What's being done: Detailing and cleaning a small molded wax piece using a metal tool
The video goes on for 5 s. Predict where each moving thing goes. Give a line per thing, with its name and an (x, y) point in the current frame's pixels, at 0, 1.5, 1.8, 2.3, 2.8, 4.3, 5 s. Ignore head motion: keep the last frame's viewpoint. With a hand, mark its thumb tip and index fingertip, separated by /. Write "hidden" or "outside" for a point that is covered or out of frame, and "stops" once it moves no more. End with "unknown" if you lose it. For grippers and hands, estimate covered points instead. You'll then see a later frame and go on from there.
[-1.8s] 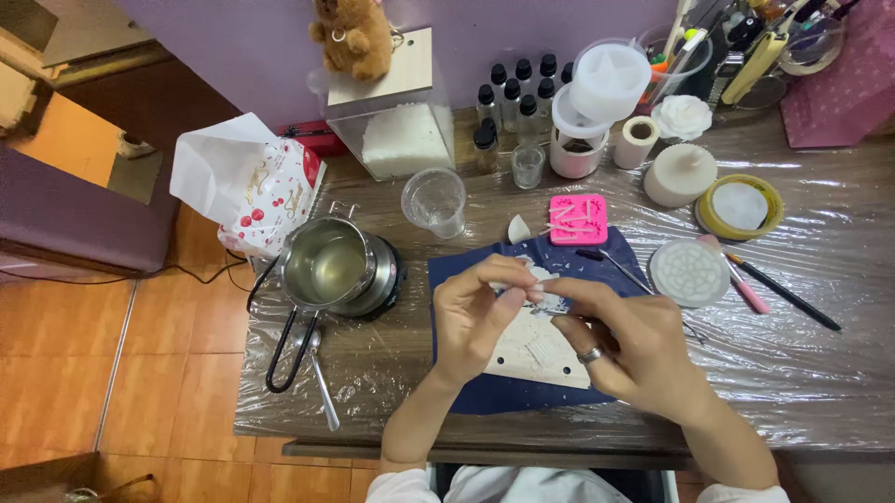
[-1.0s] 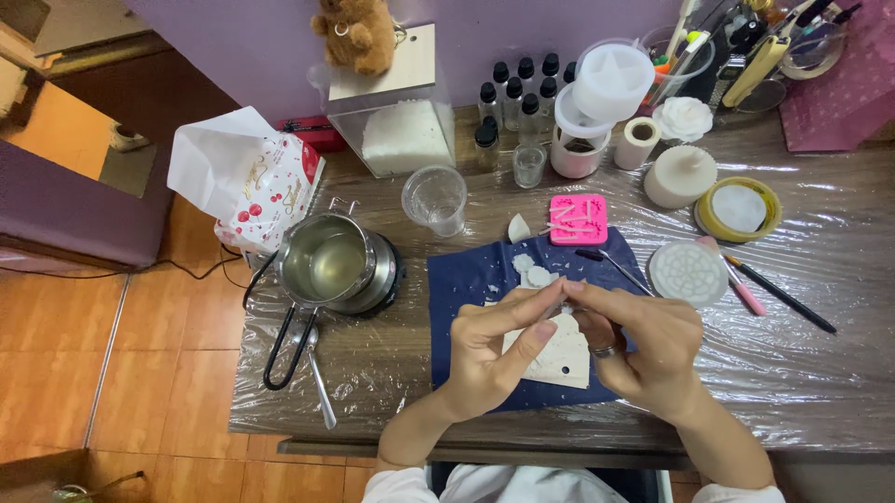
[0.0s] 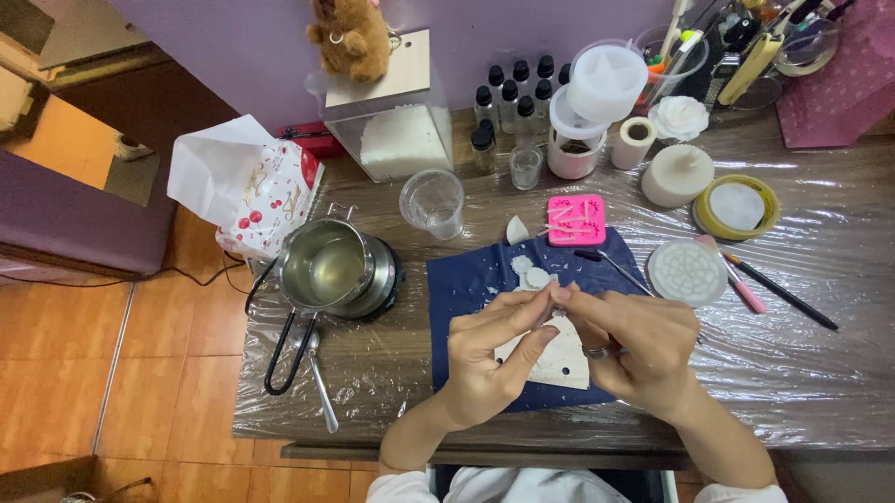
thin metal carving tool: (565, 313) (736, 272) (737, 281) (727, 281) (739, 304) (581, 311) (651, 289)
small flat white wax slab: (538, 347) (538, 347) (538, 347) (538, 347) hidden (563, 295) (548, 271)
thin white wax strip: (547, 295) (563, 229) (568, 224) hidden hidden hidden hidden
left hand: (554, 330)/(549, 292) (557, 231)/(562, 224) (560, 231)/(566, 209) (541, 301)/(540, 289) (539, 339)/(550, 332) (568, 299)/(578, 299) (552, 276)/(557, 272)
right hand: (607, 322)/(560, 290) (616, 289)/(613, 285) (628, 290)/(623, 298) (613, 283)/(597, 281) (603, 274)/(616, 272) (582, 315)/(595, 309) (590, 285)/(613, 297)

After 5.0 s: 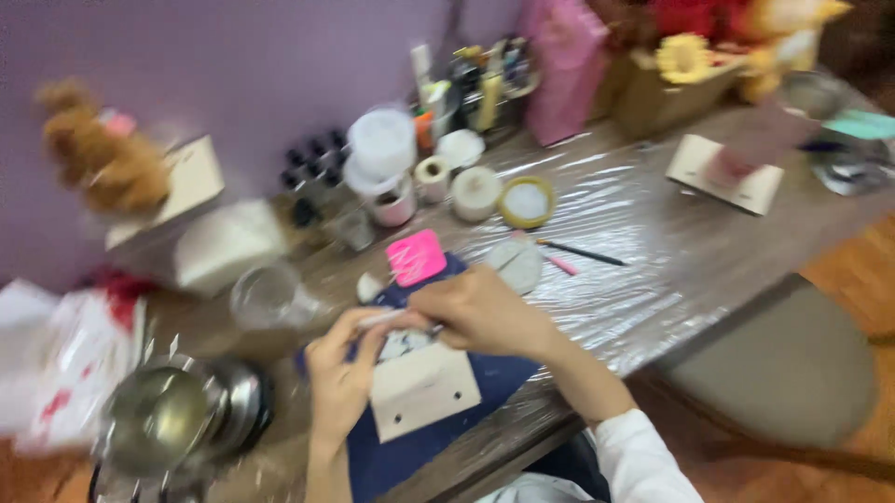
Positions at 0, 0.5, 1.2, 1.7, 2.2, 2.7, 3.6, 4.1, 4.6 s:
thin metal carving tool: (468, 298) (498, 270) hidden hidden hidden (399, 349) (444, 369) (496, 329) (517, 379)
small flat white wax slab: (380, 320) (380, 329) (379, 341) (384, 342) (358, 330) (329, 336) (265, 329) (367, 390) (378, 427)
right hand: (412, 320)/(435, 321) (420, 323)/(402, 309) (453, 342)/(425, 329) (446, 340)/(419, 311) (482, 335)/(418, 286) (445, 343)/(409, 349) (469, 365)/(429, 344) (481, 296)/(470, 296) (501, 368)/(498, 380)

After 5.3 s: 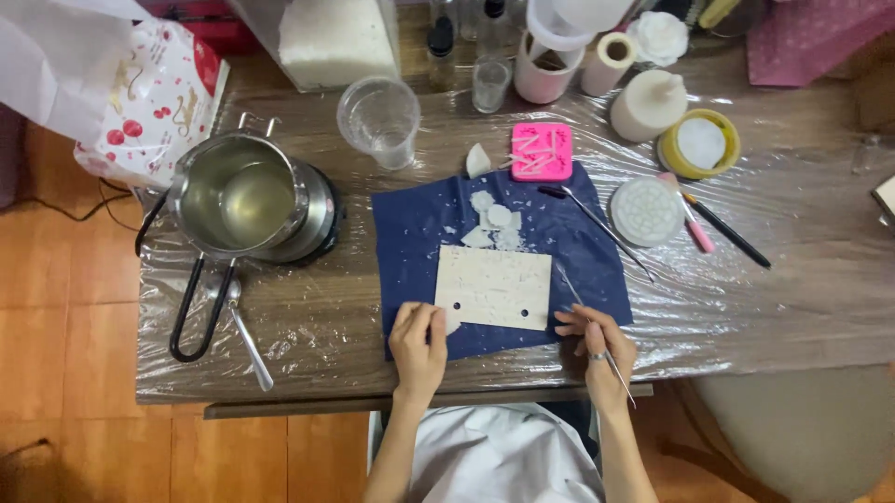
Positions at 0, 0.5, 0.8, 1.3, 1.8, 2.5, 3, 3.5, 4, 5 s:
thin metal carving tool: (597, 340) (590, 337) (589, 333) (592, 336) (591, 335) (577, 341) (517, 369) (538, 354) (572, 352) (504, 337)
small flat white wax slab: (446, 320) (456, 309) (461, 302) (461, 302) (461, 302) (461, 302) (456, 307) (451, 309) (458, 315) (468, 313)
left hand: (438, 307)/(446, 324) (471, 228)/(478, 217) (499, 164)/(510, 154) (517, 149)/(522, 146) (558, 162)/(551, 143) (466, 305)/(448, 274) (444, 297)/(440, 280) (449, 301)/(436, 283) (461, 308)/(447, 286) (464, 310)/(452, 290)
right hand: (592, 322)/(573, 310) (578, 321)/(566, 314) (578, 317)/(565, 312) (579, 319)/(561, 315) (579, 318)/(562, 313) (571, 334)/(560, 328) (523, 378)/(520, 385) (553, 368)/(538, 366) (571, 375)/(569, 363) (486, 333)/(490, 326)

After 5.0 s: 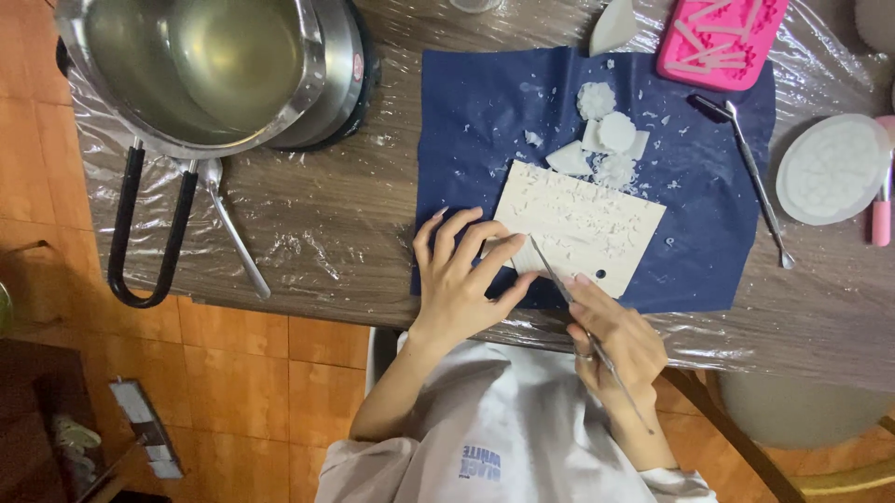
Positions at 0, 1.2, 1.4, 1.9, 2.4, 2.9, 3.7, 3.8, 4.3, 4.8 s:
thin metal carving tool: (590, 335) (581, 353) (578, 342) (578, 342) (589, 358) (589, 363) (580, 349) (589, 364) stops
right hand: (568, 327)/(568, 308) (579, 338)/(567, 335) (567, 330)/(561, 321) (564, 340)/(561, 330) (566, 344)/(564, 334) (590, 335)/(574, 339) (592, 330)/(570, 326) (590, 339)/(573, 336) (569, 346)/(568, 338) (576, 349)/(570, 338)

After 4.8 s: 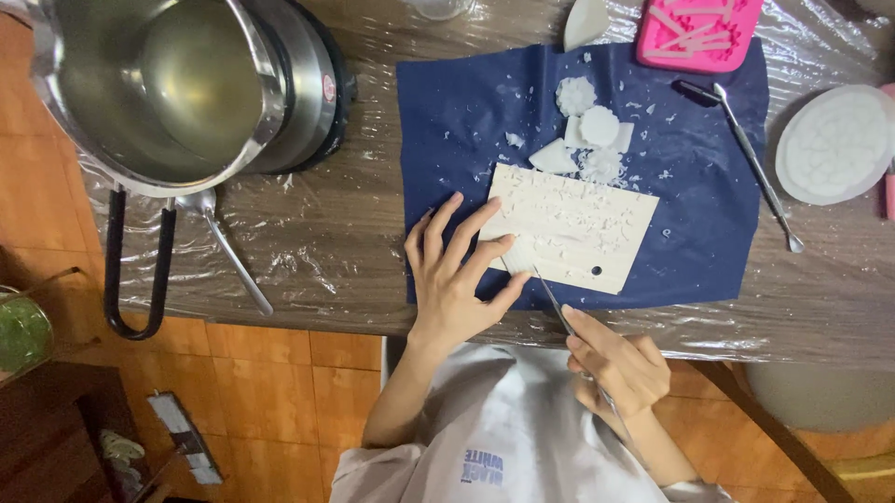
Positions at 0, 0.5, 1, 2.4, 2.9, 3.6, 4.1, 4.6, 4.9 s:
thin metal carving tool: (586, 363) (581, 359) (562, 332) (585, 362) (575, 355) (572, 358) (566, 353) (572, 358) (567, 349)
right hand: (569, 349)/(564, 338) (578, 342)/(563, 339) (540, 323)/(544, 316) (573, 336)/(564, 333) (557, 335)/(550, 323) (558, 334)/(548, 326) (549, 339)/(538, 325) (565, 330)/(543, 329) (545, 333)/(538, 319)

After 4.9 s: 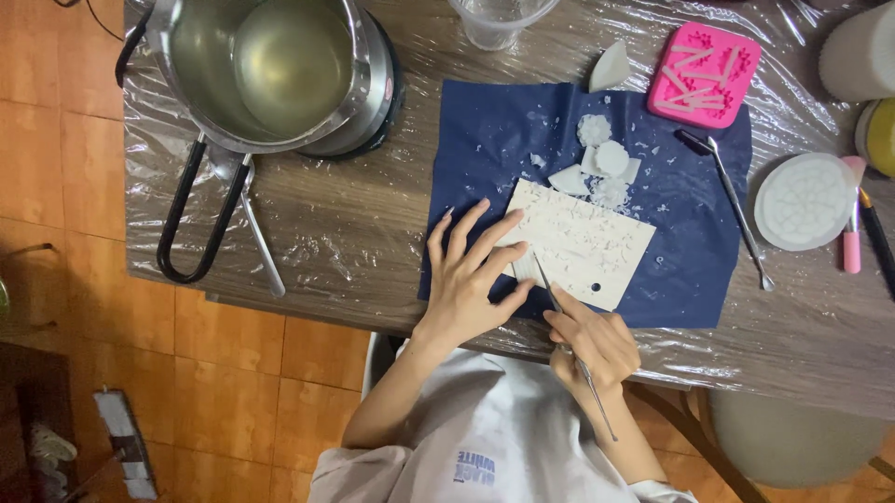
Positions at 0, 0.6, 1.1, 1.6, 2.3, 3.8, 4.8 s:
thin metal carving tool: (573, 347) (572, 348) (583, 370) (572, 348) (572, 345) (573, 349) (585, 368)
right hand: (556, 329)/(547, 319) (556, 333)/(546, 320) (577, 340)/(558, 334) (549, 327)/(545, 316) (548, 332)/(547, 318) (551, 326)/(545, 316) (584, 332)/(559, 338)

